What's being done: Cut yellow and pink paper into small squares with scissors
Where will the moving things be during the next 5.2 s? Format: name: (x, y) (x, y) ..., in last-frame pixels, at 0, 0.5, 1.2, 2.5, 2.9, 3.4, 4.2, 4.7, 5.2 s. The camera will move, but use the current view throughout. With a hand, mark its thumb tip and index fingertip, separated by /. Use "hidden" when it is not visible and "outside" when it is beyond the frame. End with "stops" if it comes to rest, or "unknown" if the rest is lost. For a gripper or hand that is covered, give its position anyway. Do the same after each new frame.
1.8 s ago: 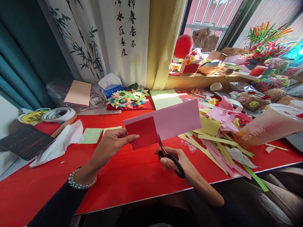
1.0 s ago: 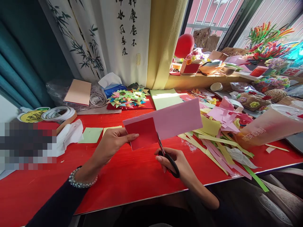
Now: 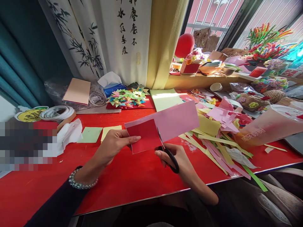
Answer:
black-handled scissors: (165, 150) (166, 149) (167, 148) (165, 145) (165, 145) (165, 143) (173, 141) (162, 135) (169, 131)
red paper square template: (144, 136) (146, 138) (145, 139) (145, 140) (147, 140) (148, 141) (141, 147) (140, 153) (140, 135)
pink paper piece: (169, 124) (160, 125) (162, 126) (143, 132) (145, 134) (146, 134) (142, 139) (144, 143) (148, 128)
left hand: (142, 138)/(143, 134) (143, 139)/(143, 138) (143, 140)/(144, 137) (144, 141)/(144, 142) (145, 143)/(145, 143) (146, 143)/(146, 144) (138, 147)/(134, 150) (140, 146)/(137, 150) (146, 141)/(146, 144)
right hand: (154, 152)/(158, 157) (158, 149)/(166, 161) (159, 146)/(160, 158) (156, 144)/(163, 156) (155, 144)/(165, 154) (155, 143)/(165, 153) (166, 135)/(162, 146) (150, 144)/(158, 137) (153, 134)/(163, 131)

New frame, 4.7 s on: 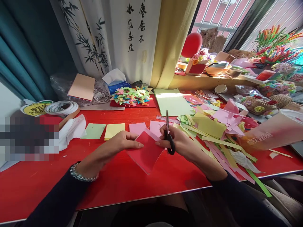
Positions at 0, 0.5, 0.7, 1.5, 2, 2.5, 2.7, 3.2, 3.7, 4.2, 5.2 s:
black-handled scissors: (169, 134) (176, 131) (179, 130) (169, 150) (168, 149) (168, 150) (168, 150) (167, 149) (167, 147) stops
red paper square template: (146, 151) (146, 133) (143, 130) (141, 129) (142, 130) (143, 131) (143, 132) (144, 133) (145, 134) (146, 136) (147, 138)
pink paper piece: (150, 142) (154, 127) (151, 126) (150, 125) (150, 125) (151, 126) (152, 127) (152, 129) (153, 129) (153, 131) (154, 132)
left hand: (145, 145)/(142, 148) (151, 140)/(151, 143) (147, 135)/(146, 142) (146, 134)/(146, 136) (147, 135)/(145, 138) (147, 136)/(147, 144) (148, 136)/(147, 146) (149, 138)/(147, 147) (149, 140)/(147, 147) (150, 142)/(148, 148) (151, 143)/(148, 151)
right hand: (156, 143)/(164, 136) (160, 133)/(169, 130) (167, 131)/(167, 129) (160, 156)/(157, 151) (159, 154)/(160, 156) (157, 151)/(160, 157) (156, 149)/(157, 154) (154, 148)/(155, 151) (155, 147)/(160, 128) (156, 146)/(158, 130) (156, 146)/(158, 130)

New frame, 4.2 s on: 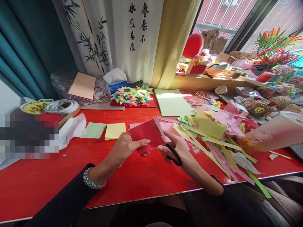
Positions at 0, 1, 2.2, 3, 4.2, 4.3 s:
left hand: (151, 142)/(149, 148) (152, 143)/(149, 151) (153, 144)/(149, 154) (154, 146)/(152, 152) (150, 143)/(145, 149) (150, 142)/(144, 150)
right hand: (157, 146)/(158, 130) (157, 146)/(158, 129) (156, 145)/(164, 152) (155, 143)/(158, 136) unknown

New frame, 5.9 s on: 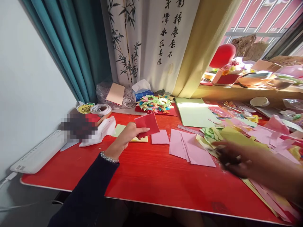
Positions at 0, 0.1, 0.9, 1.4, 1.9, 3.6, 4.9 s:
black-handled scissors: (223, 153) (194, 178) (173, 185) stops
red paper square template: (147, 124) (147, 125) (163, 132) (169, 134) (203, 153) (190, 180) (190, 180)
stack of pink paper rectangles: (190, 148) (190, 148) (190, 148) (190, 148) (190, 148) (198, 145) (199, 145)
left hand: (151, 129)/(147, 134) (150, 128)/(143, 132) (163, 132)/(160, 131) (158, 129)/(157, 129) (157, 130)/(156, 131) (192, 141)/(194, 138) (178, 143)/(181, 126)
right hand: (217, 170)/(205, 156) (203, 179)/(189, 167) (167, 134)/(167, 138) (177, 133)/(177, 135) (212, 153)/(212, 159) (198, 162)/(193, 150) (203, 148)/(203, 147)

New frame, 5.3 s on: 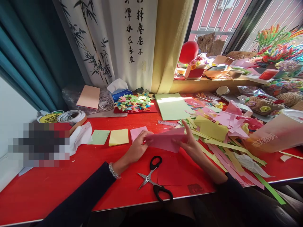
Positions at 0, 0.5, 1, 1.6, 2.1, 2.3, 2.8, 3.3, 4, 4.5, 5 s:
red paper square template: (170, 172) (170, 172) (170, 172) (170, 172) (169, 171) (166, 153) (155, 140) (154, 144) (153, 143) (156, 141) (156, 142)
stack of pink paper rectangles: (166, 140) (164, 139) (166, 140) (168, 137) (180, 125) (175, 129) (171, 143) (170, 143) (167, 142) (173, 136) (173, 136)
left hand: (154, 138)/(156, 135) (154, 140)/(153, 135) (153, 142)/(154, 134) (151, 142)/(152, 133) (173, 176)/(167, 161) (162, 147)/(162, 146) (152, 136)/(152, 125) (153, 142)/(151, 134) (149, 141)/(146, 136) (154, 139)/(148, 131) (155, 141)/(149, 131)
right hand: (175, 138)/(177, 123) (175, 139)/(175, 132) (175, 140)/(174, 130) (178, 141)/(179, 146) (185, 132)/(183, 136) (181, 135)/(179, 138) (175, 145)/(174, 150) (174, 144)/(175, 150) (175, 143)/(174, 148) (195, 145)/(174, 144) (165, 145)/(163, 146)

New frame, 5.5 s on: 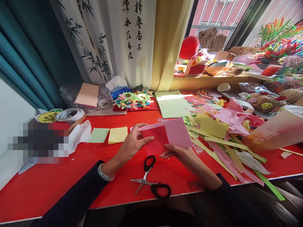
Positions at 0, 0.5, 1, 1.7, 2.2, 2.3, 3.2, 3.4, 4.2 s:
black-handled scissors: (148, 180) (148, 180) (148, 180) (148, 180) (148, 180) (148, 180) (148, 180) (148, 180) (164, 167)
red paper square template: (156, 140) (157, 138) (157, 139) (157, 138) (158, 139) (158, 139) (152, 134) (144, 127) (142, 124)
stack of pink paper rectangles: (172, 134) (174, 134) (173, 134) (174, 133) (175, 133) (175, 133) (168, 128) (157, 120) (155, 114)
left hand: (154, 136)/(148, 127) (161, 144)/(155, 161) (156, 138)/(155, 157) (158, 139)/(157, 155) (157, 139)/(154, 149) (157, 139)/(154, 148) (155, 138)/(152, 145) (147, 130)/(147, 138) (143, 128)/(146, 131)
right hand: (166, 144)/(164, 147) (166, 144)/(163, 148) (165, 146)/(164, 146) (166, 144)/(164, 146) (166, 144)/(163, 146) (166, 144)/(163, 146) (164, 146)/(161, 148) (157, 182)/(150, 161) (170, 175)/(160, 162)

